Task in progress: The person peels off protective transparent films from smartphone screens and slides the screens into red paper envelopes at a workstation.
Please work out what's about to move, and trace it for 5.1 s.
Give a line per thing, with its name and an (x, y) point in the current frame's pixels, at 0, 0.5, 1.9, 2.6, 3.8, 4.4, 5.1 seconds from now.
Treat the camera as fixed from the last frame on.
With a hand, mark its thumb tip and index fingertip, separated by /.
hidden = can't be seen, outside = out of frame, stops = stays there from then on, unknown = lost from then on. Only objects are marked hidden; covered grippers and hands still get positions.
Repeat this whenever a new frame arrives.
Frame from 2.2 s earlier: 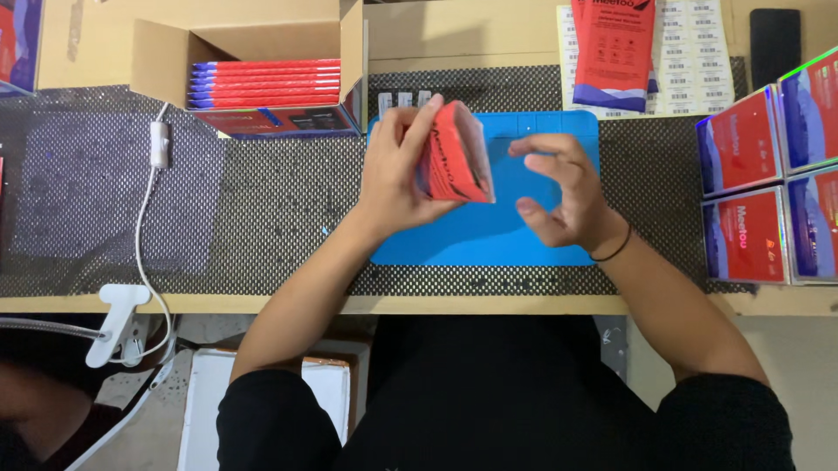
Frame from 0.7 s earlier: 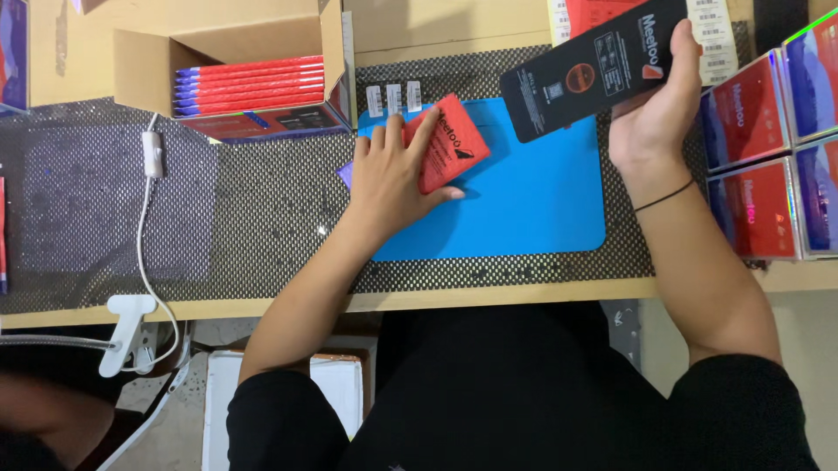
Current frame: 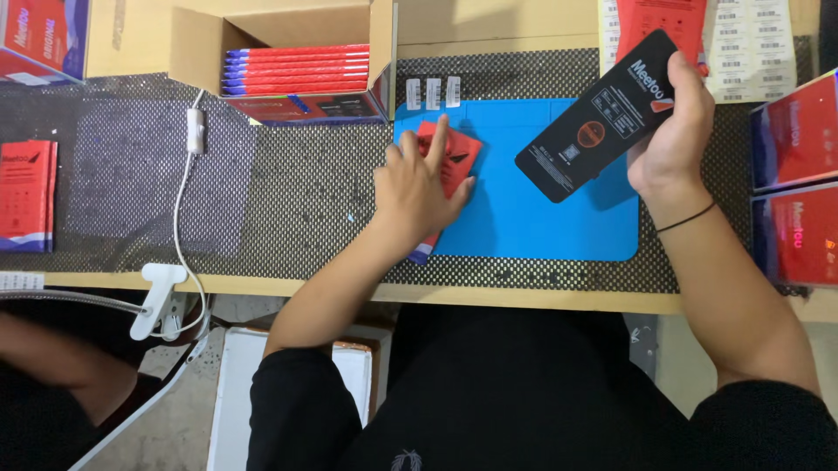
red paper envelope: (435, 187) (381, 188) stops
smartphone screen with flex cable: (602, 116) (597, 120) (544, 156) (551, 156) (500, 91) (510, 95) (514, 91)
transparent printed protective film: (602, 116) (597, 120) (544, 156) (551, 156) (561, 146) (582, 148) (582, 154)
left hand: (475, 181)/(442, 114) (430, 167)/(366, 135) (538, 223)/(529, 164) (535, 222)/(528, 150) (509, 178)/(475, 123) (512, 184)/(476, 108) (510, 190)/(478, 112)
right hand: (679, 59)/(662, 66) (672, 62)/(653, 66) (603, 88)/(595, 79) (609, 89)/(610, 84) (662, 122)/(650, 130) (690, 107)/(692, 107) (687, 108)/(684, 111)

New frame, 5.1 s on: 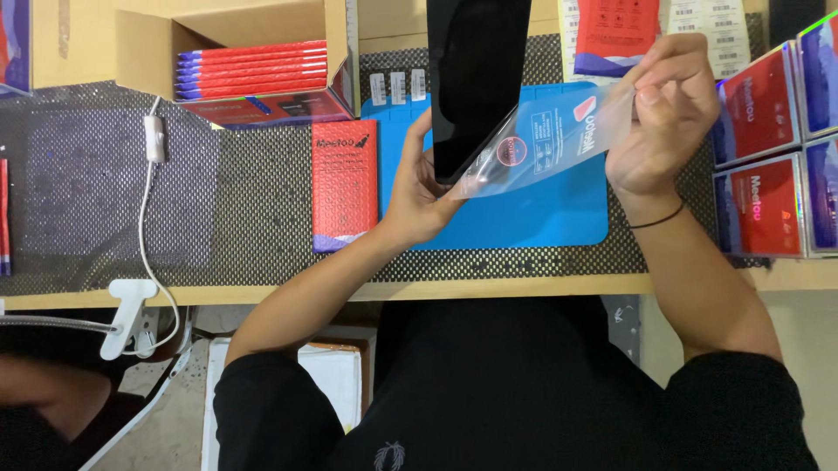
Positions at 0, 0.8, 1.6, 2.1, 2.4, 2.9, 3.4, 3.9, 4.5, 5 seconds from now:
transparent printed protective film: (546, 141) (542, 145) (526, 145) (451, 198) (442, 218) (436, 227) (438, 227) (438, 226) (439, 225) (441, 213)
left hand: (478, 181)/(442, 104) (479, 183)/(445, 107) (477, 178)/(441, 104) (457, 168)/(422, 88) (465, 176)/(432, 98) (470, 171)/(432, 99) (477, 168)/(448, 98) (484, 172)/(454, 98) (475, 169)/(446, 96) (459, 177)/(429, 91)
right hand: (643, 89)/(641, 92) (632, 97)/(627, 98) (622, 115)/(619, 112) (457, 276)/(452, 276) (442, 293)/(429, 284) (433, 297)/(421, 295) (428, 290)/(419, 288) (428, 291)/(417, 286) (429, 291)/(421, 291) (446, 284)/(437, 283)

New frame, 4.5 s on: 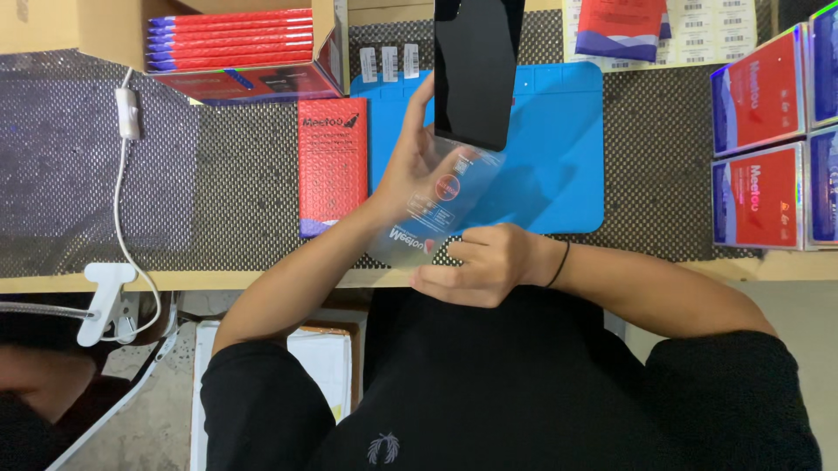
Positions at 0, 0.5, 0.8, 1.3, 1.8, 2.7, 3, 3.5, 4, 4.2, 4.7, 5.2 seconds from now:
smartphone screen with flex cable: (477, 55) (464, 45) (458, 55) (482, 56) (484, 64) (472, 61) (475, 60) (461, 48) (509, 88) (517, 98) (520, 100) (524, 103)
transparent printed protective film: (432, 209) (435, 197) (487, 181) (546, 134) (526, 132) (432, 206) (431, 206) (450, 182) (532, 125) (531, 118) (528, 113) (527, 106)
left hand: (471, 150)/(442, 71) (454, 159)/(424, 65) (468, 151)/(423, 63) (472, 159)/(438, 74) (479, 153)/(448, 74) (479, 152)/(443, 78) (466, 176)/(448, 77) (466, 139)/(437, 74) (485, 168)/(470, 98) (490, 177)/(481, 105) (490, 179)/(483, 108) (491, 179)/(488, 111)
right hand: (421, 278)/(413, 278) (439, 271)/(430, 271) (550, 221)/(552, 219) (667, 96)/(656, 92) (628, 121)/(614, 123) (423, 280)/(410, 274) (419, 272)/(412, 269) (470, 253)/(464, 248) (628, 90)/(620, 88) (626, 71)/(617, 70) (615, 55)/(613, 57) (612, 38)/(609, 42)

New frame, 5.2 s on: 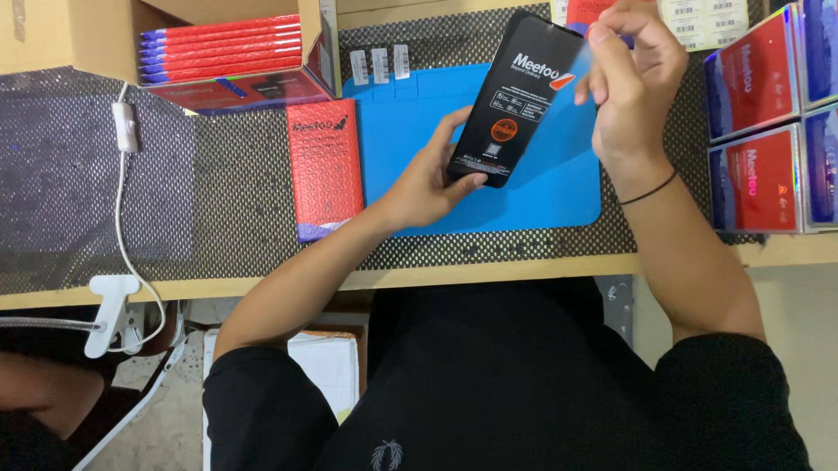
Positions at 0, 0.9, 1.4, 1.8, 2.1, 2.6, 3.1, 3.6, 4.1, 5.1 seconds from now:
smartphone screen with flex cable: (515, 99) (454, 58) (471, 66) (499, 85) (506, 96) (502, 92) (538, 164) (487, 101) (476, 68) (496, 49)
transparent printed protective film: (517, 102) (454, 58) (471, 66) (499, 85) (506, 96) (502, 92) (538, 164) hidden hidden hidden
left hand: (485, 176)/(479, 109) (463, 141)/(438, 90) (466, 147)/(453, 89) (481, 166)/(474, 111) (482, 174)/(481, 118) (474, 183)/(477, 121) (463, 229)/(503, 177) (441, 130)/(507, 145) (468, 156)/(469, 112) (476, 158)/(492, 156)
right hand: (599, 30)/(596, 34) (535, 65)/(528, 68) (486, 119)/(469, 117) (527, 74)/(510, 59) (559, 44)/(547, 27) (566, 42)/(550, 24) (543, 159)/(508, 128) (526, 79)/(518, 90) (500, 103)/(493, 68) (504, 99)/(492, 67)

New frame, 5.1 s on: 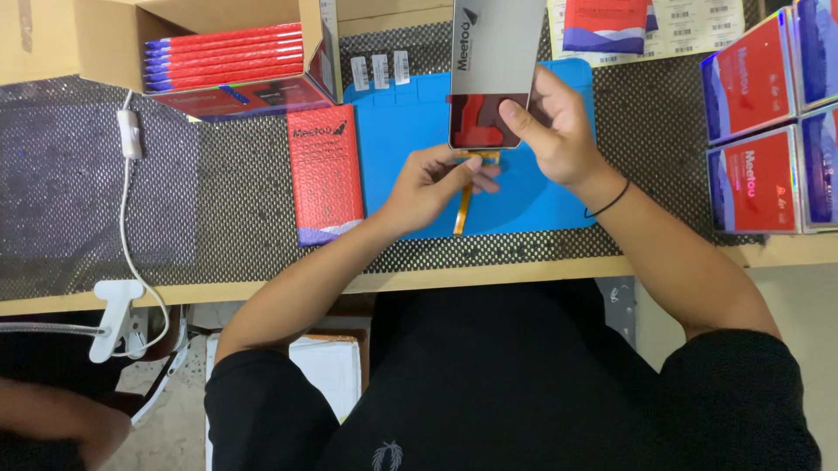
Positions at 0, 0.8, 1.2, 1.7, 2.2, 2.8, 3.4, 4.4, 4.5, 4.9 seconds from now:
smartphone screen with flex cable: (495, 55) (490, 58) (484, 61) (499, 50) (554, 26) (573, 22) (562, 33) (440, 85) (435, 76) (465, 101)
left hand: (476, 162)/(492, 160) (476, 159)/(489, 158) (482, 162)/(484, 144) (467, 151)/(482, 162) (493, 183)/(490, 126) (496, 215)/(501, 199) (495, 222)/(502, 206) (416, 131)/(427, 120) (411, 127)/(422, 112) (434, 142)/(440, 135)
right hand: (504, 104)/(491, 73) (494, 109)/(487, 74) (487, 115)/(480, 88) (503, 102)/(498, 76) (560, 54)/(561, 16) (583, 36)/(582, 2) (576, 42)/(577, 15) (487, 114)/(472, 114) (487, 88)/(464, 103) (415, 84)/(400, 49)

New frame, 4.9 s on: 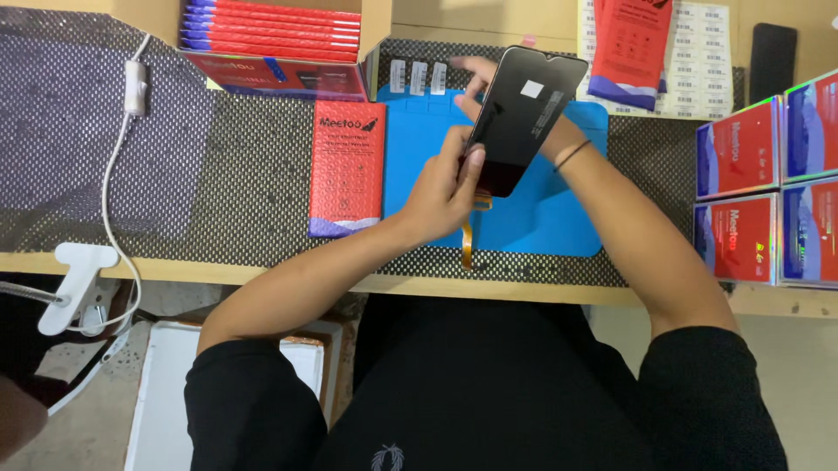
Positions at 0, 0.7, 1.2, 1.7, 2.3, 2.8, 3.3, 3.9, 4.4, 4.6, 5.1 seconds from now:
red paper envelope: (347, 169) (347, 169) (347, 169) (347, 169) (347, 169) (347, 169) (353, 170) (430, 171) (471, 156) (469, 155) (460, 147)
smartphone screen with flex cable: (519, 122) (495, 103) (518, 124) (529, 135) (534, 144) (538, 145) (556, 129) (600, 87) (616, 87) (619, 88) (553, 105)
small white barcode sticker: (439, 79) (494, 108) (541, 132) (517, 135) (525, 142) (526, 143) (553, 121) (606, 78) (622, 79) (624, 80) (558, 104)
left hand: (482, 155)/(486, 149) (470, 142)/(476, 132) (497, 163)/(495, 154) (506, 172)/(506, 165) (514, 180)/(511, 167) (515, 178)/(512, 172) (431, 140)/(355, 116) (472, 168)/(434, 105) (518, 185)/(496, 110) (515, 188)/(496, 116) (510, 176)/(486, 110)
right hand: (459, 98)/(449, 62) (517, 90)/(528, 81) (539, 133)/(557, 133) (530, 128)/(547, 132) (530, 125)/(548, 109) (535, 147)/(542, 101) (581, 109)/(601, 60) (633, 83)/(690, 51) (652, 86)/(725, 57) (651, 88)/(726, 61) (578, 123)/(623, 81)

